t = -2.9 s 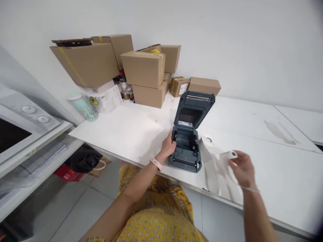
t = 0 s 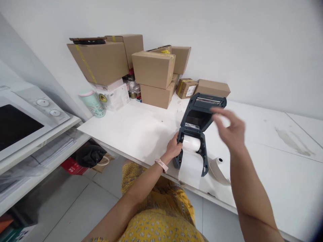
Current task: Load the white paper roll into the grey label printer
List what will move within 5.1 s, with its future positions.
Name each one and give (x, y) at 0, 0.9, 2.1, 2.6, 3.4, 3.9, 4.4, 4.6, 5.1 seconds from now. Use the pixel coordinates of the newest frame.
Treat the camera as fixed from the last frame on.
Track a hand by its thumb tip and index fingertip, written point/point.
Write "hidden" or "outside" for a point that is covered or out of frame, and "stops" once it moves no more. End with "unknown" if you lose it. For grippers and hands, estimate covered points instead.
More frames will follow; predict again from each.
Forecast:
grey label printer: (193, 141) (195, 146) (194, 139) (195, 142) (195, 147) (195, 152) (194, 150) stops
left hand: (181, 144)/(179, 131) (168, 140)/(169, 135) unknown
right hand: (211, 118)/(208, 110) (219, 169)/(210, 158) (189, 150)/(187, 136) unknown

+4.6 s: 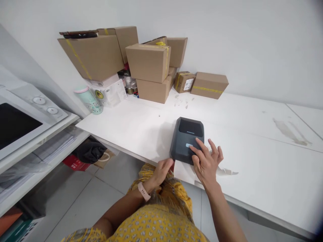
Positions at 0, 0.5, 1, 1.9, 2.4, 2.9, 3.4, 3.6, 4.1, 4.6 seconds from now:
grey label printer: (188, 140) (188, 139) (188, 139) (189, 131) (189, 131) (187, 129) (189, 134) stops
large white paper roll: hidden hidden hidden (187, 136) (185, 135) (186, 132) (216, 129) (207, 134) stops
small white paper roll: (215, 152) (215, 152) (215, 152) (215, 152) (215, 152) (215, 152) (215, 152) (215, 152) (215, 152) (194, 133)
left hand: (173, 158)/(174, 169) (175, 155)/(171, 140) (179, 158)/(171, 139) (176, 140)/(174, 133) (176, 137)/(175, 130) stops
right hand: (195, 152)/(190, 148) (195, 155)/(196, 146) (198, 158)/(206, 146) (218, 78)/(211, 85) (185, 132)/(185, 125) (188, 140)/(181, 122) (209, 131)/(216, 122) (202, 137)/(209, 128) (214, 154)/(211, 149) (196, 135)/(193, 132)

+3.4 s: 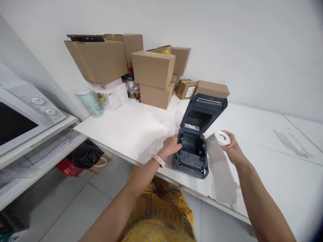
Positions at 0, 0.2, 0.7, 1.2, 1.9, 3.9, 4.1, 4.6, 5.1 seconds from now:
large white paper roll: (222, 140) (212, 144) stops
small white paper roll: (220, 164) (220, 164) (220, 163) (199, 143) (191, 145) stops
left hand: (179, 145)/(180, 138) (178, 145)/(179, 138) (178, 145)/(180, 138) (179, 145)/(180, 137) (179, 145)/(180, 137) (189, 151)/(179, 136) (190, 159)/(178, 140) (188, 163)/(177, 143) (179, 162)/(170, 144)
right hand: (214, 142)/(221, 132) (206, 147)/(213, 137) (220, 166)/(216, 160) (202, 146)/(199, 142) (187, 145)/(184, 142) (192, 177)/(187, 170) (197, 178)/(193, 168) (231, 93)/(219, 94) (210, 164)/(203, 153)

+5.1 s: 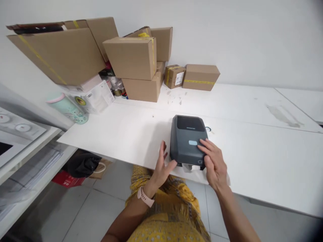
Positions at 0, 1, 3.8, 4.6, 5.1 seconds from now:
small white paper roll: (185, 140) (185, 140) (185, 140) (184, 138) (232, 148)
left hand: (176, 159)/(164, 140) (181, 159)/(186, 150) (182, 145)/(172, 131) (173, 139)/(169, 125) (173, 139)/(172, 127)
right hand: (207, 157)/(198, 146) (197, 140)/(195, 129) (203, 113)/(209, 97) (184, 140)/(179, 135) (225, 152)/(231, 145)

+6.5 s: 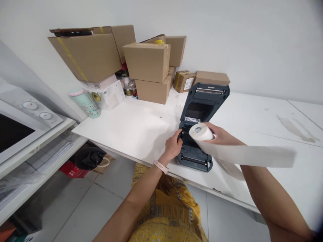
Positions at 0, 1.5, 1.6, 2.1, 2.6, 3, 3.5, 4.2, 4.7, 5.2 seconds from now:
grey label printer: (196, 136) (195, 135) (194, 135) (194, 137) (195, 139) (197, 141) (197, 142) (197, 138) (196, 142) (196, 143)
large white paper roll: (201, 134) (193, 137) stops
left hand: (180, 139)/(182, 129) (184, 141)/(182, 130) (189, 146)/(181, 133) (192, 160)/(178, 139) (191, 162)/(174, 141) (191, 168)/(170, 143) (190, 152)/(177, 139) (191, 152)/(180, 139) (182, 166)/(176, 159) (199, 177)/(192, 185)
right hand: (199, 139)/(198, 127) (186, 164)/(184, 151) (186, 164)/(184, 153) (235, 107)/(237, 95) (230, 120)/(218, 112) (206, 164)/(204, 150) (207, 156)/(215, 146) (207, 157)/(213, 148) (210, 160)/(209, 145) (212, 159)/(200, 148)

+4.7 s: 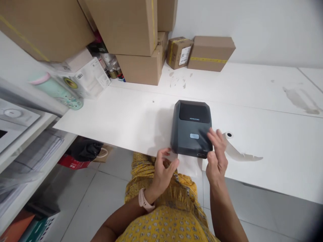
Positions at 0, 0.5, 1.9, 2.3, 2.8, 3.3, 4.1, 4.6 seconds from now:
grey label printer: (192, 129) (192, 131) (193, 130) (192, 131) (192, 131) (192, 131) (192, 118) (192, 120)
left hand: (177, 156)/(171, 148) (195, 167)/(188, 174) (187, 151)/(171, 130) (184, 151)/(170, 131) (183, 151)/(170, 132) (173, 148)/(169, 132) (174, 125)/(172, 120) (175, 125)/(178, 119)
right hand: (208, 150)/(208, 132) (210, 148)/(197, 136) (212, 154)/(207, 138) (224, 151)/(231, 137) (212, 152)/(212, 139) (211, 148)/(210, 139) (217, 71)/(224, 57) (184, 128)/(179, 113)

